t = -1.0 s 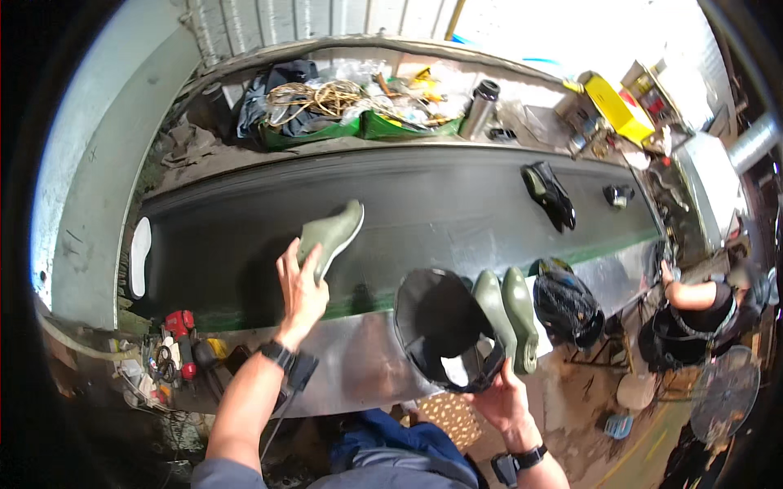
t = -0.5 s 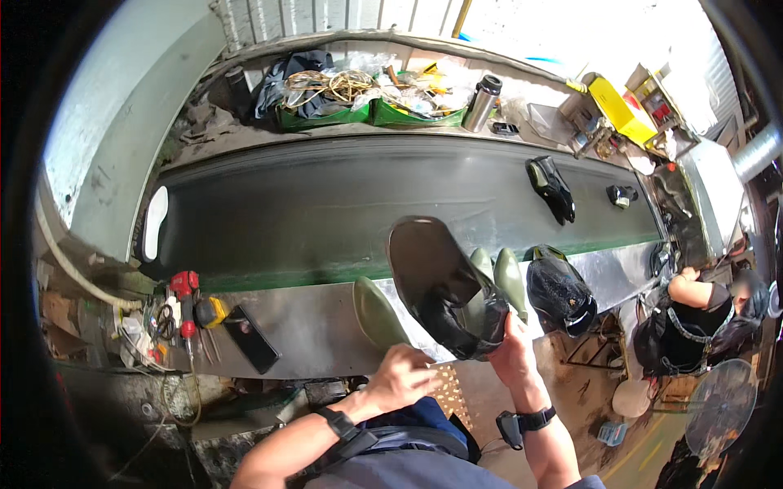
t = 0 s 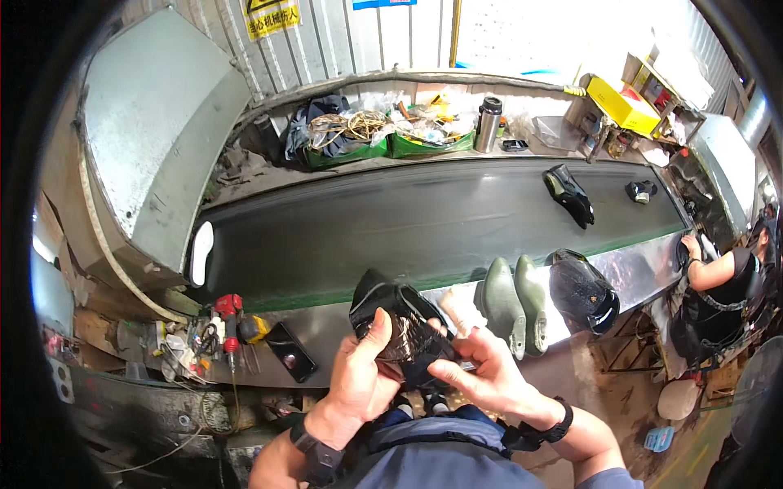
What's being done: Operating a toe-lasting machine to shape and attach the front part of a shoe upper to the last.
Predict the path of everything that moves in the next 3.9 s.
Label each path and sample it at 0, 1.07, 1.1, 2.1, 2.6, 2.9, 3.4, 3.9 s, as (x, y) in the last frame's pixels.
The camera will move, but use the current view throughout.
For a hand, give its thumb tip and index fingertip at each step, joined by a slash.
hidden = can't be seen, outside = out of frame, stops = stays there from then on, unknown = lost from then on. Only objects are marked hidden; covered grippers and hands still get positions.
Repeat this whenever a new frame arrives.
green shoe last: hidden hidden hidden (440, 369) (438, 377) (435, 378) (397, 447) outside
glossy black shoe upper: (401, 328) (379, 334) (382, 330) (418, 335) (415, 347) (406, 349) (339, 418) outside
left hand: (376, 310)/(409, 307) (345, 300)/(372, 320) (349, 298)/(375, 323) (400, 288)/(395, 296) (409, 309)/(381, 304) (391, 310)/(378, 313) (296, 381)/(286, 384) outside
right hand: (432, 373)/(447, 350) (402, 398)/(417, 361) (399, 387)/(410, 347) (437, 395)/(452, 368) (436, 395)/(448, 354) (435, 398)/(442, 357) (366, 404)/(364, 395) outside

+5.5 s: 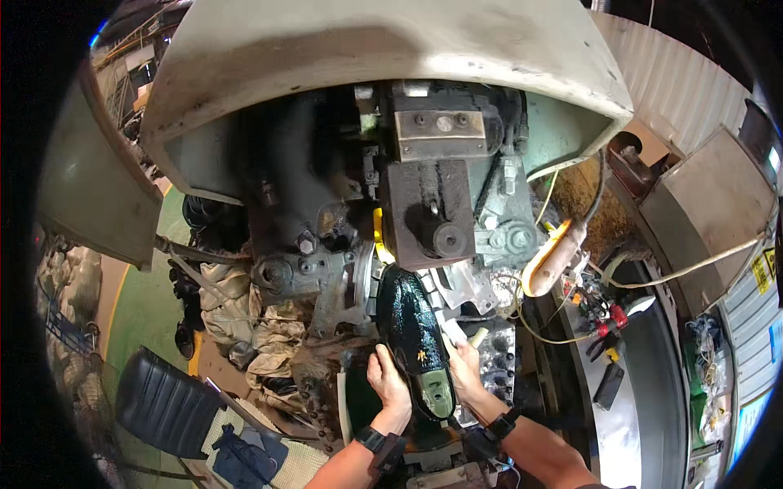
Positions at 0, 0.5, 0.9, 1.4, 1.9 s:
left hand: (376, 346)/(392, 358) (373, 351)/(390, 348) (377, 343)/(402, 332) (315, 403)/(312, 393) (330, 417)/(325, 402)
right hand: (442, 338)/(438, 328) (444, 345)/(434, 343) (454, 344)/(430, 337) (452, 352)/(435, 351) (458, 371)/(458, 359)

